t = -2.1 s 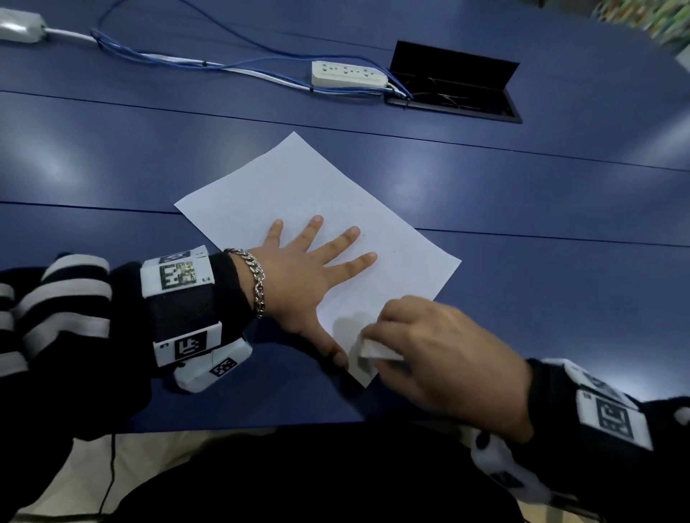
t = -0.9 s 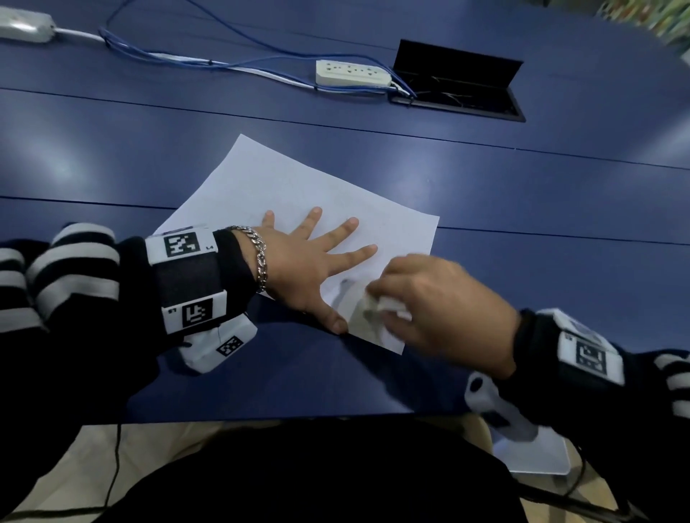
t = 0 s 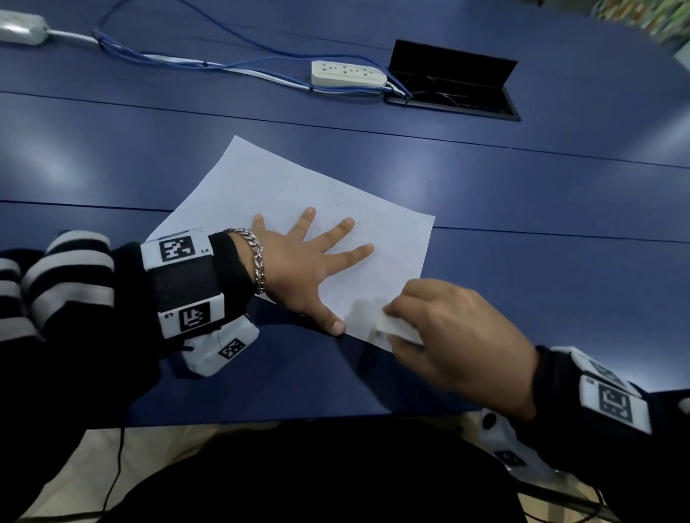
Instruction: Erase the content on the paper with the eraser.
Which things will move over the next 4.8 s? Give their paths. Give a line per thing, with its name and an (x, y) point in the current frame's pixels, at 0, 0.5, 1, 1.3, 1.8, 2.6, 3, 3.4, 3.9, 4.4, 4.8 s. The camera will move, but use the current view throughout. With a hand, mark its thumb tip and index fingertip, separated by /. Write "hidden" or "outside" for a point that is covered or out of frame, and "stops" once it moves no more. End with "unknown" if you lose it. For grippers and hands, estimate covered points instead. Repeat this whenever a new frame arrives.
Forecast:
white sheet of paper: (301, 242) (325, 248) (335, 275) (334, 275) (335, 275) (333, 276) (336, 298) (340, 299) (340, 300) (340, 299) (345, 309)
white block eraser: (398, 328) (437, 285) (400, 299) (360, 272) (354, 300) (401, 313) (442, 309) (370, 274) (363, 258) (368, 296) (430, 293)
left hand: (341, 336)/(366, 249) (314, 308)/(312, 209) (322, 327)/(329, 218) (318, 343)/(331, 223) (318, 345)/(329, 223) (323, 342)/(332, 220) (354, 327)/(331, 246) (334, 333)/(335, 219) (336, 335)/(334, 221) (336, 335)/(334, 220) (351, 291)/(318, 228)
right hand: (392, 338)/(398, 330) (429, 295)/(422, 284) (390, 312)/(377, 293) (343, 286)/(355, 277) (342, 318)/(341, 307) (395, 332)/(379, 309) (433, 325)/(420, 306) (357, 285)/(358, 273) (353, 272)/(357, 263) (356, 309)/(356, 298) (416, 310)/(404, 289)

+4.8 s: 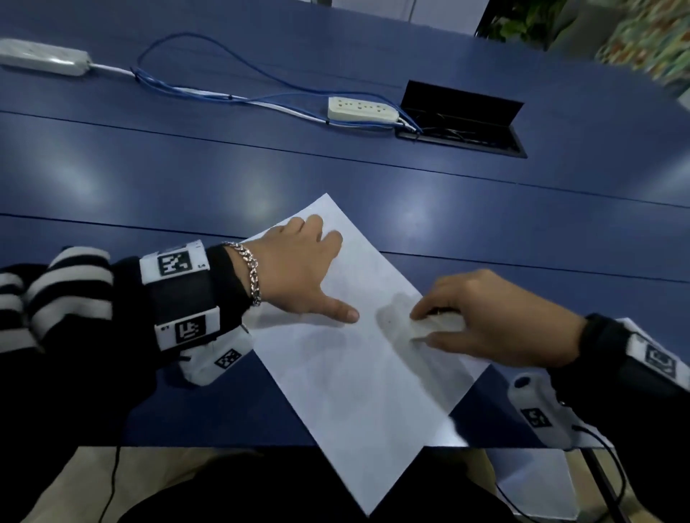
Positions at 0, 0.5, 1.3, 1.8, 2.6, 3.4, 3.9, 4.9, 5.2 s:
white sheet of paper: (351, 336) (350, 348) (351, 348) (348, 348) (333, 362) (351, 339) (360, 353) stops
white block eraser: (437, 325) (384, 265) (374, 292) (379, 245) (376, 253) (420, 315) (361, 260) (339, 276) (344, 257)
left hand: (359, 319)/(329, 255) (340, 328)/(349, 231) (341, 330)/(348, 233) (342, 331)/(349, 232) (352, 327)/(351, 226) (327, 265)/(326, 225) (298, 333)/(318, 243) stops
right hand: (422, 341)/(411, 319) (373, 280)/(367, 263) (366, 305)/(362, 300) (366, 259)/(369, 250) (371, 263)/(362, 248) (407, 325)/(404, 307) (352, 272)/(350, 259) (332, 287)/(344, 281) (336, 265)/(339, 258)

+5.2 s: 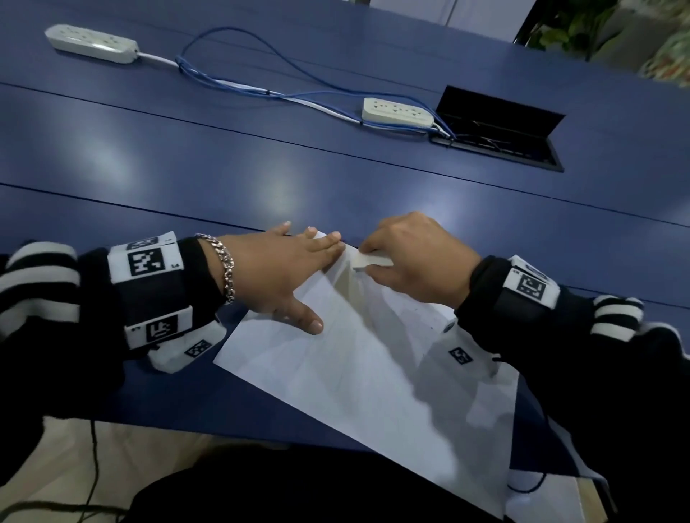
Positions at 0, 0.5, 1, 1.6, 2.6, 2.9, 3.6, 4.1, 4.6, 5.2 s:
white sheet of paper: (377, 359) (375, 356) (375, 356) (380, 338) (382, 339) (384, 342) (385, 338) (384, 336) (383, 338) (371, 376)
white block eraser: (371, 260) (362, 286) (357, 297) (362, 289) (354, 346) (451, 280) (365, 323) (371, 300) (362, 354) (383, 307)
left hand: (323, 330)/(341, 242) (299, 365)/(336, 256) (298, 366)/(335, 257) (303, 364)/(342, 257) (305, 367)/(341, 252) (320, 317)/(336, 220) (322, 370)/(352, 259) (320, 374)/(344, 257) (320, 375)/(344, 256) (331, 375)/(345, 260)
right hand: (363, 268)/(365, 260) (355, 295)/(368, 289) (351, 307)/(363, 300) (353, 301)/(357, 286) (348, 357)/(352, 342) (440, 290)/(436, 267) (353, 335)/(361, 323) (360, 312)/(371, 303) (349, 371)/(349, 358) (370, 321)/(367, 304)

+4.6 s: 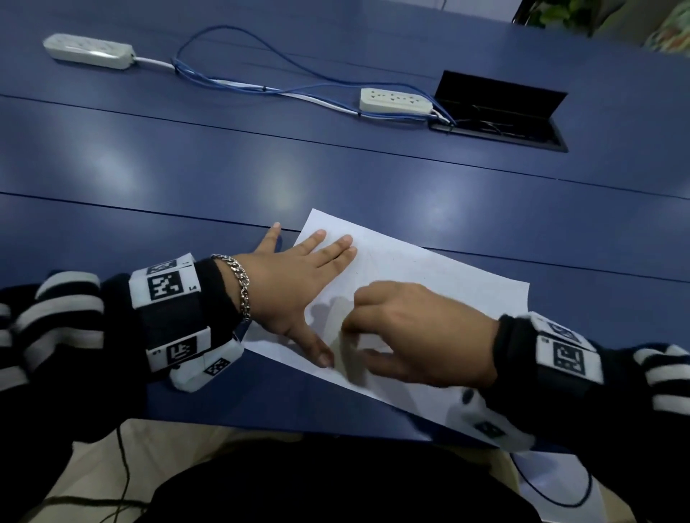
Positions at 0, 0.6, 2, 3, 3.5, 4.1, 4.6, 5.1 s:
white sheet of paper: (390, 327) (380, 364) (379, 353) (364, 318) (365, 316) (367, 318) (370, 311) (371, 310)
white block eraser: (370, 343) (389, 296) (447, 294) (431, 261) (419, 244) (406, 261) (419, 249) (413, 255)
left hand: (329, 365)/(348, 247) (340, 364)/(349, 251) (337, 344)/(360, 238) (353, 312)/(391, 228) (352, 313)/(392, 227) (352, 314)/(390, 227) (323, 336)/(378, 236) (320, 336)/(379, 235)
right hand: (358, 360)/(357, 347) (377, 310)/(372, 293) (430, 304)/(428, 288) (417, 268)/(418, 249) (415, 250)/(422, 245) (399, 266)/(410, 266) (413, 253)/(418, 248) (409, 258)/(421, 259)

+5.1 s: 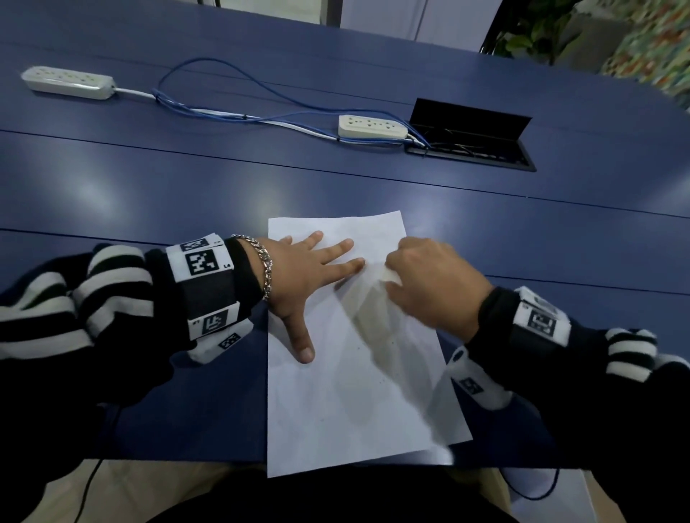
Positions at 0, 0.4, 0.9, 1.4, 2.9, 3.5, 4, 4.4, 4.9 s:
white sheet of paper: (354, 332) (354, 333) (353, 331) (358, 325) (364, 313) (362, 311) (362, 311) (362, 312) (363, 317)
white block eraser: (392, 276) (380, 286) (341, 343) (425, 321) (357, 337) (350, 350) (360, 342) (393, 338) (342, 359)
left hand: (303, 361)/(359, 256) (302, 361)/(359, 257) (304, 360)/(359, 257) (302, 370)/(345, 269) (297, 403)/(341, 282) (296, 406)/(338, 274) (296, 408)/(337, 276) (295, 406)/(338, 276) (287, 400)/(326, 273)
right hand: (389, 279)/(400, 280) (376, 291)/(388, 292) (351, 339)/(355, 342) (410, 331)/(407, 309) (339, 352)/(353, 346) (336, 359)/(342, 351) (342, 351)/(357, 348) (379, 352)/(378, 336) (329, 374)/(329, 358)

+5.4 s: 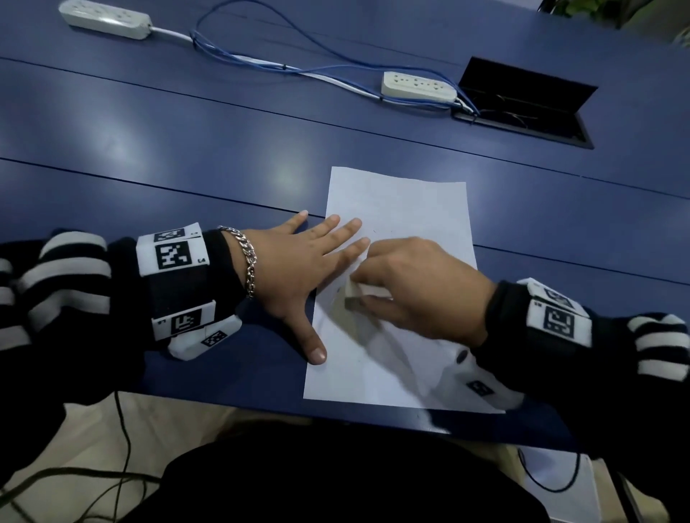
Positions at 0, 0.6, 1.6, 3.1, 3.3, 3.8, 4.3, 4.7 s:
white sheet of paper: (402, 286) (399, 286) (388, 293) (401, 310) (401, 311) (400, 310) (398, 303) (396, 306)
white block eraser: (368, 290) (397, 324) (390, 273) (407, 252) (401, 281) (403, 246) (442, 265) (385, 267)
left hand: (320, 362)/(363, 237) (324, 360)/(363, 236) (333, 347)/(371, 234) (353, 332)/(385, 225) (353, 332)/(385, 226) (356, 332)/(375, 215) (319, 330)/(377, 225) (314, 333)/(371, 219)
right hand: (355, 301)/(373, 299) (386, 337)/(382, 323) (377, 286)/(386, 275) (396, 264)/(401, 256) (389, 291)/(394, 284) (393, 253)/(392, 240) (428, 273)/(425, 258) (376, 276)/(385, 269)

